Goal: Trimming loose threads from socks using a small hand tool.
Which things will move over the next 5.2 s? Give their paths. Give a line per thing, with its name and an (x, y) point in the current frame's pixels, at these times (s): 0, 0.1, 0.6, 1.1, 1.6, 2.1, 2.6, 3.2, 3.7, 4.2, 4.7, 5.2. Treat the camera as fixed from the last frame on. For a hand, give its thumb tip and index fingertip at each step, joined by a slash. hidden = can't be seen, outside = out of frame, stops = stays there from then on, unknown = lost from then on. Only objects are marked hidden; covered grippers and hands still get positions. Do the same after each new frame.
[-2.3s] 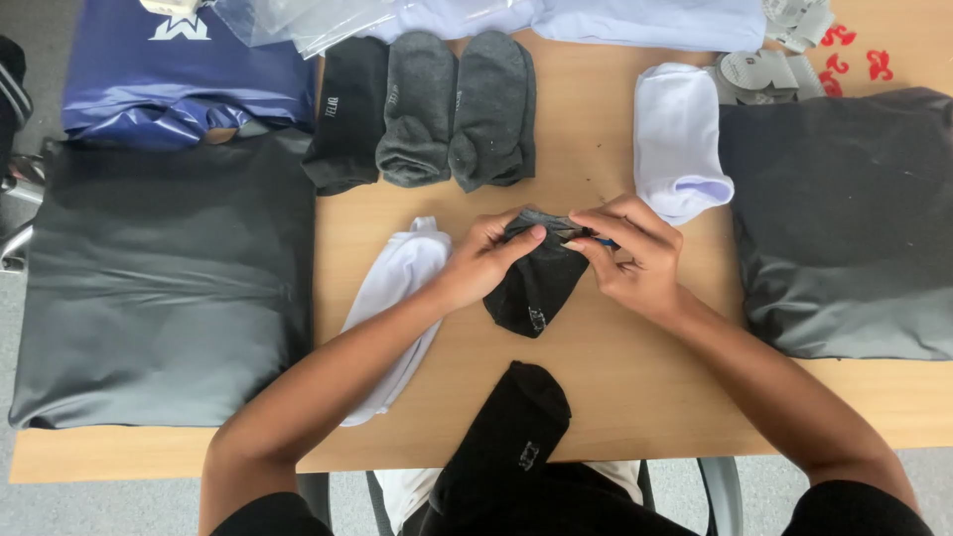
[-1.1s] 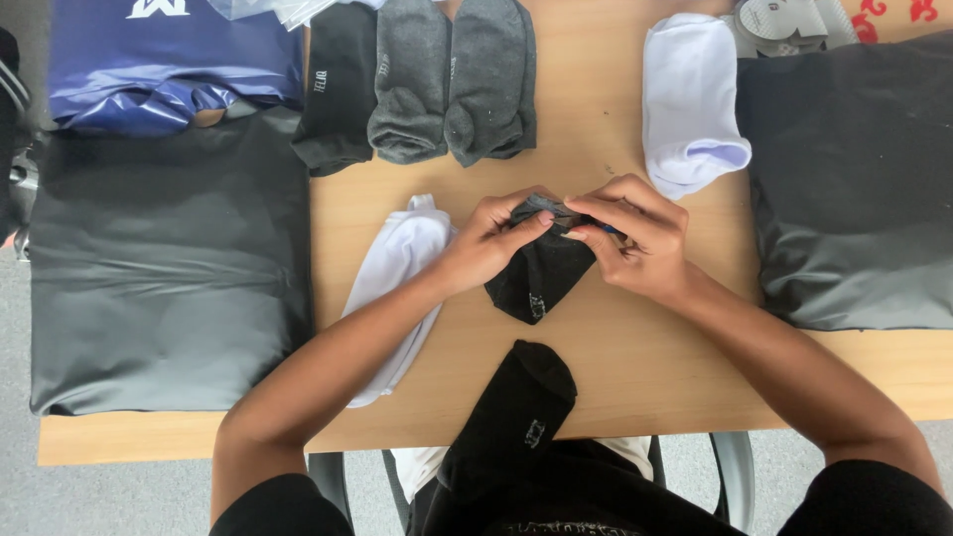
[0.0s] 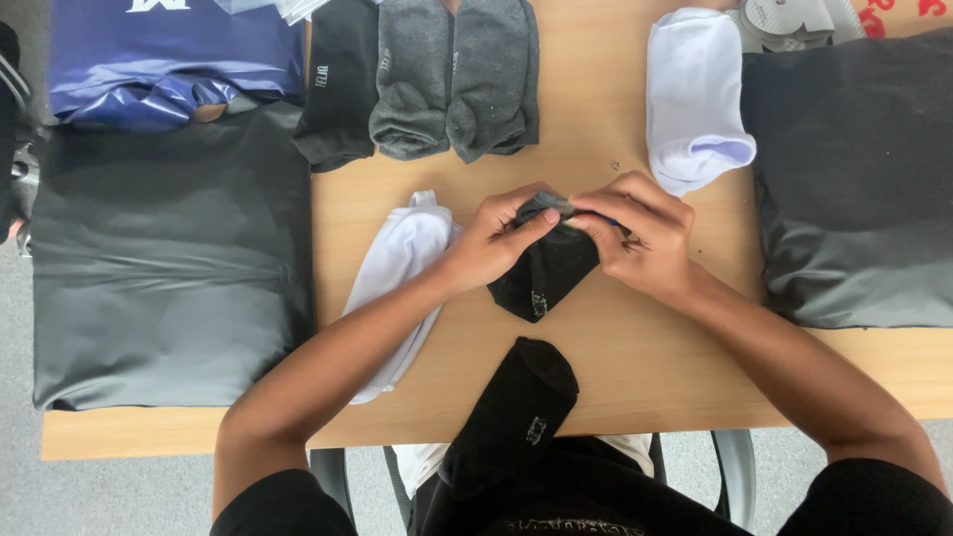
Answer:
black ankle sock with gray cuff: (543, 266) (543, 267) (543, 263) (543, 265) (548, 271) (549, 271) (550, 273) (524, 194) (546, 176) (552, 166) (551, 172) (548, 181)
small blue-handled thread snips: (594, 219) (594, 218) (596, 217) (596, 216) (584, 221) (583, 223) (582, 224) (603, 218) (622, 177) (571, 219) (585, 201) (584, 195)
left hand: (557, 211)/(571, 220) (557, 211)/(570, 221) (554, 208)/(563, 220) (554, 208)/(565, 219) (561, 220)/(558, 234) (559, 224)/(558, 237) (563, 222)/(560, 236) (478, 135)/(523, 117) (542, 180)/(530, 146) (519, 173)/(542, 162) (526, 183)/(543, 166) (547, 192)/(549, 169)
right hand: (572, 210)/(570, 198) (575, 207)/(573, 200) (572, 210)/(571, 195) (571, 210)/(574, 195) (569, 214)/(568, 199) (564, 218)/(566, 203) (566, 218)/(565, 206) (552, 241)/(581, 138) (590, 170)/(605, 154) (558, 218)/(557, 197) (567, 203)/(574, 179) (567, 196)/(572, 171)

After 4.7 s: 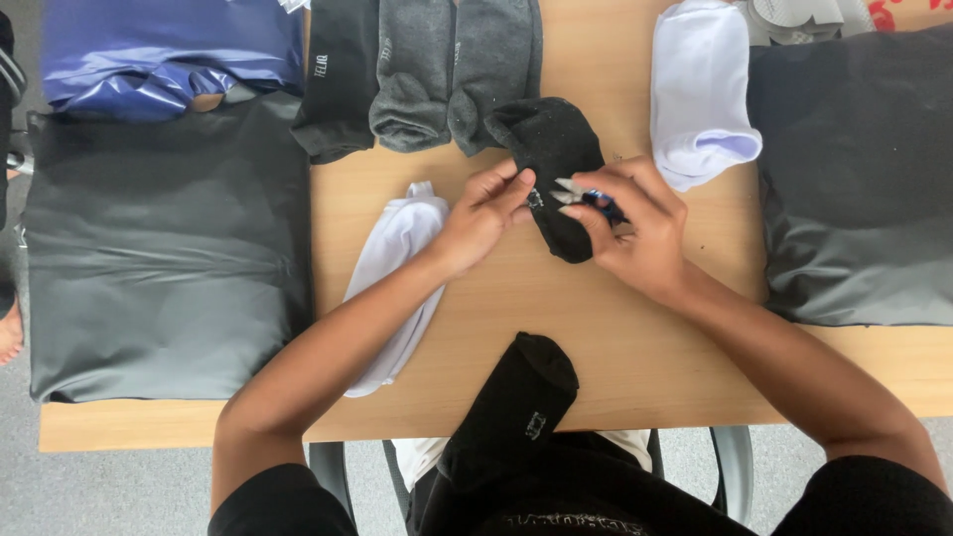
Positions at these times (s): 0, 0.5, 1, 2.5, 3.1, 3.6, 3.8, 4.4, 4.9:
black ankle sock with gray cuff: (554, 167) (551, 175) (557, 190) (539, 222) (543, 228) (542, 236) stops
small blue-handled thread snips: (588, 197) (587, 190) (592, 190) (595, 198) (599, 194) (612, 196) (604, 193) (602, 193) (626, 188)
left hand: (528, 177)/(546, 161) (550, 187)/(552, 163) (551, 194)/(556, 172) (552, 187)/(538, 166) (565, 187)/(550, 181) (569, 191)/(548, 206) (574, 192)/(550, 208) (572, 194)/(545, 220) (569, 198)/(539, 221)
right hand: (571, 199)/(577, 174) (570, 192)/(576, 166) (574, 191)/(577, 168) (571, 200)/(574, 186) (577, 193)/(578, 176) (584, 188)/(594, 166) (581, 187)/(590, 166) (584, 185)/(585, 170) (599, 179)/(609, 160)

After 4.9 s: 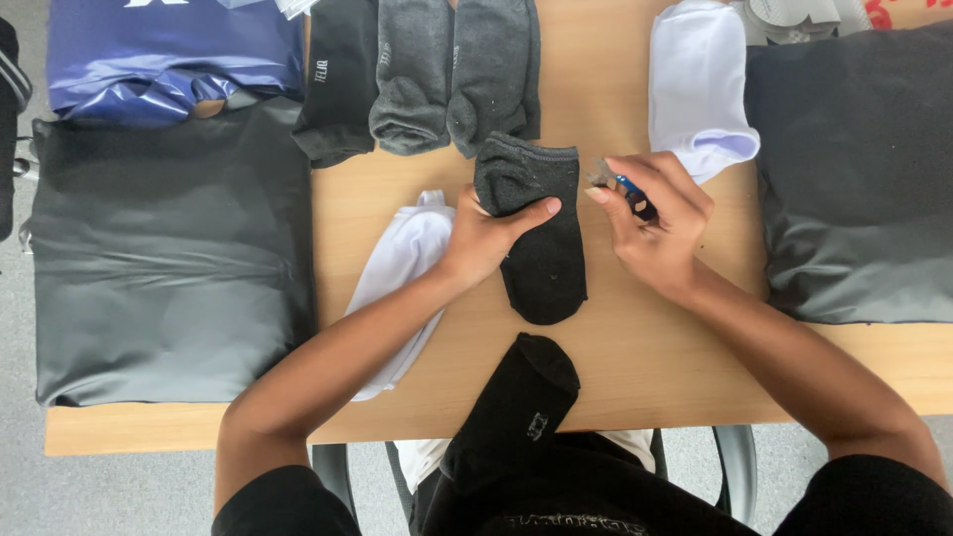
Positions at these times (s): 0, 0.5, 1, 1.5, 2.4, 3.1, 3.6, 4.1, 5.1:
small blue-handled thread snips: (624, 188) (600, 194) (600, 199) (600, 201) (596, 202) stops
left hand: (568, 199)/(538, 222) (575, 204)/(556, 215) (573, 211)/(561, 207) (572, 212)/(561, 207) (549, 182)/(538, 225) (550, 187)/(533, 234) (548, 188)/(531, 232) (549, 179)/(531, 221) (561, 188)/(539, 221)
right hand: (598, 179)/(607, 160) (580, 190)/(587, 170) (582, 193)/(584, 176) (586, 192)/(583, 180) (581, 197)/(577, 176) (579, 197)/(574, 182) (578, 197)/(573, 186) (579, 196)/(581, 176) (574, 198)/(573, 186)

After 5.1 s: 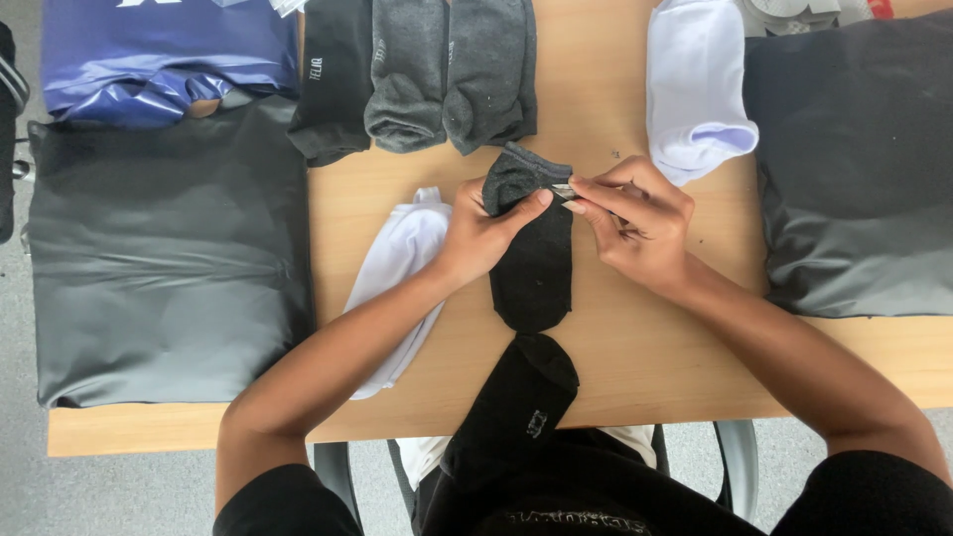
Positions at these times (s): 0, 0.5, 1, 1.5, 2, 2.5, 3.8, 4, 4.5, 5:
small blue-handled thread snips: (590, 199) (590, 200) (590, 202) (627, 175) (599, 195) (596, 198) (589, 203) (588, 203) (639, 145) (588, 202)
left hand: (557, 182)/(536, 216) (559, 182)/(535, 216) (565, 185)/(542, 220) (545, 185)/(529, 214) (560, 184)/(544, 214) (558, 188)/(540, 219) (564, 189)/(538, 227) (564, 189)/(539, 227) (544, 186)/(527, 216) (532, 177)/(523, 217)
right hand: (571, 192)/(569, 181) (572, 193)/(569, 183) (572, 194)/(572, 182) (601, 164)/(609, 144) (579, 189)/(581, 169) (578, 190)/(576, 173) (571, 195)/(571, 177) (571, 195)/(569, 180) (630, 139)/(630, 123) (568, 197)/(575, 174)

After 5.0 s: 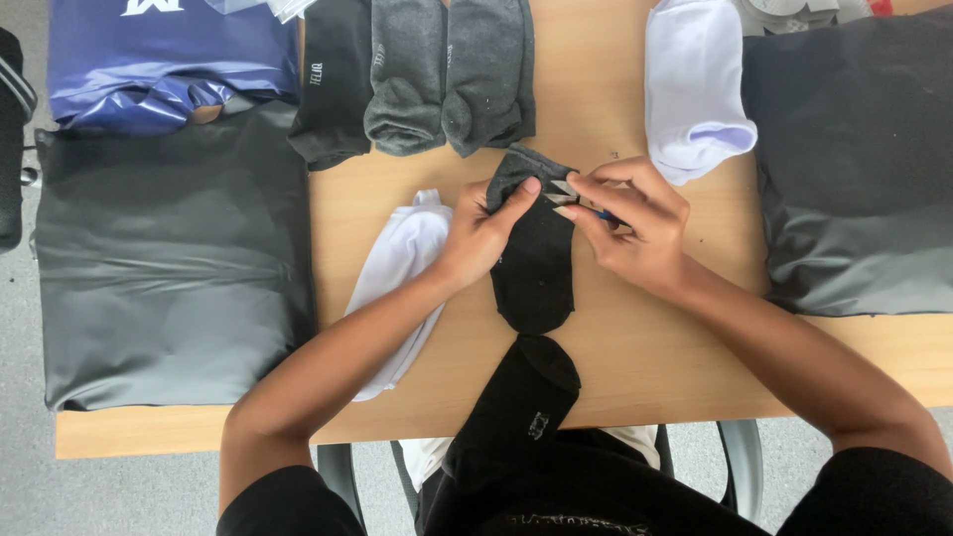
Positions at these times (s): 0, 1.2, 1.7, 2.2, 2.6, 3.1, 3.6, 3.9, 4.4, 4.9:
black ankle sock with gray cuff: (535, 243) (535, 248) (530, 236) (533, 239) (534, 245) (535, 250) (535, 254) (536, 257) (534, 263) (526, 267)
small blue-handled thread snips: (587, 203) (581, 205) (644, 139) (605, 182) (598, 190) (599, 193) (600, 199) stops
left hand: (532, 178)/(522, 218) (548, 179)/(527, 230) (518, 178)/(515, 213) (533, 165)/(526, 187) (543, 183)/(535, 204) (550, 190)/(545, 206) (554, 199)/(553, 209) (559, 205)/(556, 218) (560, 200)/(555, 213) (545, 201)/(552, 193)
right hand: (567, 198)/(573, 175) (568, 196)/(560, 182) (639, 132)/(635, 122) (570, 180)/(583, 156) (571, 186)/(571, 172) (570, 191)/(571, 175) (572, 190)/(570, 182) (571, 193)/(569, 185) (572, 196)/(568, 191) (571, 193)/(567, 193)

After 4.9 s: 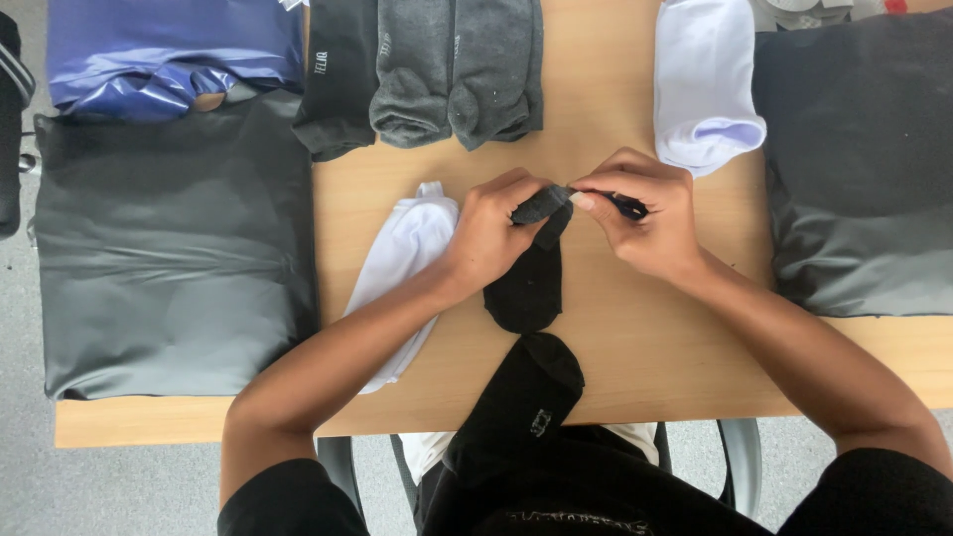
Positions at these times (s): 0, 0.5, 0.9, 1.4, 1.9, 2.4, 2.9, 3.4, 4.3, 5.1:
black ankle sock with gray cuff: (530, 264) (528, 238) (542, 206) (523, 160) (515, 146) (523, 149) (528, 153) (513, 137) (520, 146) (507, 127)
small blue-handled thread snips: (609, 198) (615, 165) (618, 165) (604, 180) (586, 187) (583, 192) (589, 187) (599, 184) (593, 185) (591, 183)
left hand: (550, 197)/(558, 189) (528, 153)/(527, 177) (529, 163)/(508, 128) (498, 137)/(497, 113) (510, 145)/(498, 117) (518, 155)/(506, 118) (521, 157)/(510, 121) (545, 179)/(495, 97) (545, 184)/(508, 118) (550, 188)/(492, 101)
right hand: (577, 189)/(573, 189) (598, 159)/(595, 149) (600, 158)/(605, 128) (576, 174)/(583, 144) (569, 190)/(567, 164) (564, 197)/(566, 173) (574, 185)/(574, 171) (572, 187)/(581, 160) (577, 179)/(577, 171) (572, 183)/(577, 162)

